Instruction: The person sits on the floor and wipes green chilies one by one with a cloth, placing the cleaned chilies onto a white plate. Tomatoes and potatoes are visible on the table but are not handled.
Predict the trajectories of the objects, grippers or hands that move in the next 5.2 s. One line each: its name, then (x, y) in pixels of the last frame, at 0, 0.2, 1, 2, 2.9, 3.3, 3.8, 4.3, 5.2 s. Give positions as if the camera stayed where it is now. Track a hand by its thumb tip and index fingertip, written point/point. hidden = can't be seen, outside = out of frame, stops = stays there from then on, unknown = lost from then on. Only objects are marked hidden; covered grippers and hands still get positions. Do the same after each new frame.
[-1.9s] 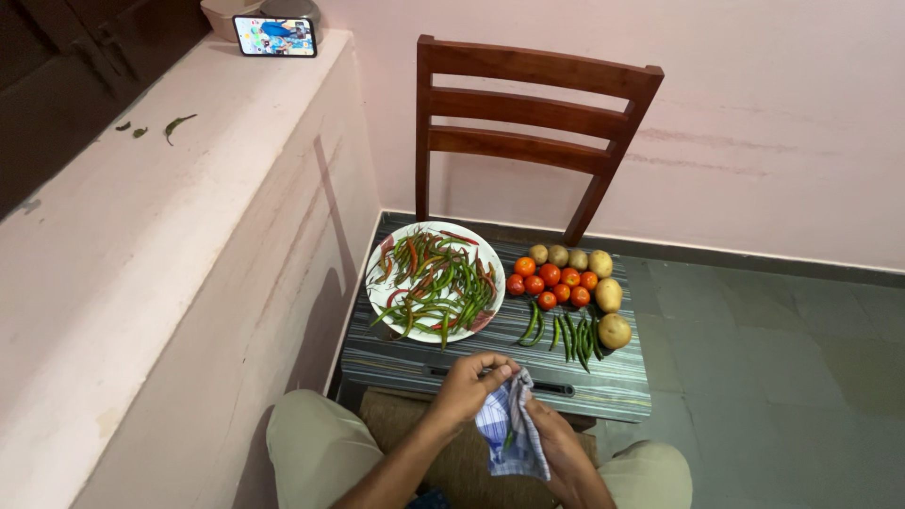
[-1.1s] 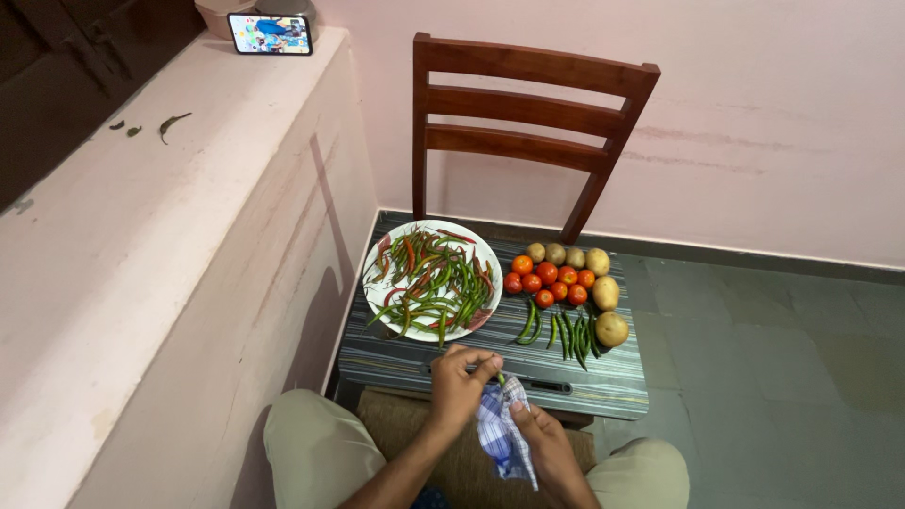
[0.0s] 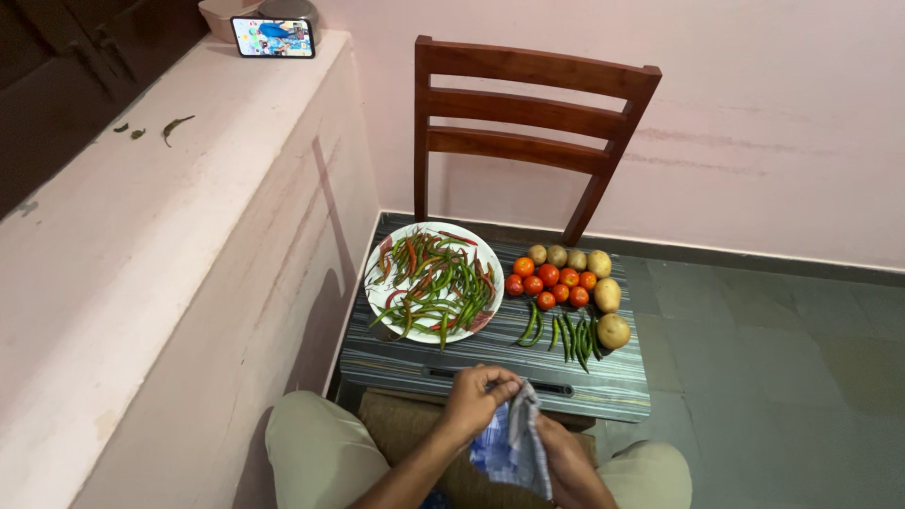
green chili: hidden hidden (498, 389) hidden (498, 382) (509, 422) (505, 402) (502, 385) (511, 425)
blue and white checked cloth: (512, 441) (509, 432) (508, 443) (512, 432) (514, 453) (547, 434) (517, 432) (508, 439) (540, 432)
left hand: (516, 387)/(520, 386) (514, 381)/(517, 381) (489, 358)/(490, 366) (508, 395)/(507, 394) (485, 349)/(489, 355) (503, 373)/(506, 384) (508, 387)/(509, 384) (501, 368)/(497, 373) (512, 378)/(518, 388)
right hand: (537, 413)/(513, 416) (525, 405)/(507, 413) (517, 420)/(496, 425) (522, 407)/(506, 412) (520, 430)/(503, 434) (575, 418)/(551, 409) (524, 402)/(502, 407) (517, 416)/(497, 416) (567, 419)/(543, 410)

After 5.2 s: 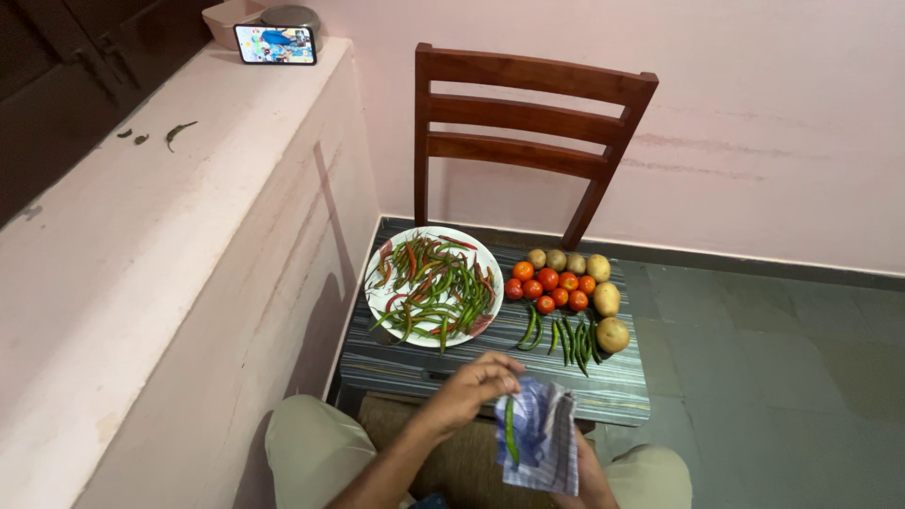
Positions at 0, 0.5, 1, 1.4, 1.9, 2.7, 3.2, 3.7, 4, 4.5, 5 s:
green chili: (509, 428) (509, 410) (509, 393) (495, 395) (499, 426) (500, 400) (501, 386) (530, 420) (516, 447) (508, 388) (493, 381)
blue and white checked cloth: (539, 436) (515, 431) (510, 442) (508, 453) (537, 431) (512, 432) (508, 445) (536, 430) (517, 428) (511, 444) (528, 455)
left hand: (510, 381)/(516, 391) (516, 390)/(518, 393) (508, 375)/(504, 381) (489, 362)/(487, 368) (502, 378)/(502, 385) (513, 382)/(513, 387) (491, 353)/(494, 359) (515, 374)/(519, 387) (520, 380)/(522, 384) (501, 362)/(503, 371) (470, 337)/(478, 345)
right hand: (566, 422)/(541, 413) (526, 407)/(510, 412) (521, 419)/(501, 425) (519, 429)/(500, 431) (557, 415)/(534, 410) (522, 406)/(503, 413) (519, 423)/(498, 429) (566, 412)/(535, 407) (531, 403)/(511, 409) (524, 419)/(500, 424) (549, 427)/(520, 427)

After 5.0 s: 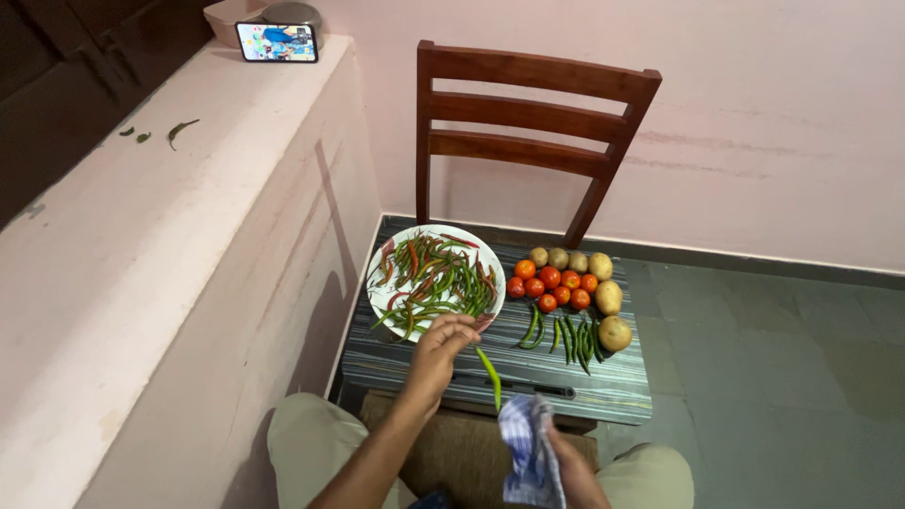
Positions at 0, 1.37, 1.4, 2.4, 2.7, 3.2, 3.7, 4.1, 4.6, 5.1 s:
green chili: (493, 378) (501, 388) (502, 388) (512, 419) hidden hidden hidden hidden (484, 355) (527, 407)
blue and white checked cloth: (529, 451) (510, 445) (510, 445) (506, 422) (514, 416) (512, 421) (509, 422) (510, 435) (504, 456) (508, 474)
left hand: (471, 334)/(479, 342) (498, 362)/(492, 366) (498, 361)/(491, 365) (520, 368)/(525, 369) (516, 366)/(516, 368) (518, 376)/(514, 380) (504, 366)/(506, 367) (494, 355)/(498, 359) (463, 315)/(466, 317) (530, 378)/(532, 384)
right hand: (550, 424)/(521, 423) (520, 419)/(498, 423) (520, 420)/(498, 424) (529, 393)/(509, 399) (526, 393)/(510, 397) (523, 402)/(506, 403) (519, 404)/(503, 407) (517, 414)/(501, 417) (518, 438)/(502, 439) (514, 418)/(501, 417)

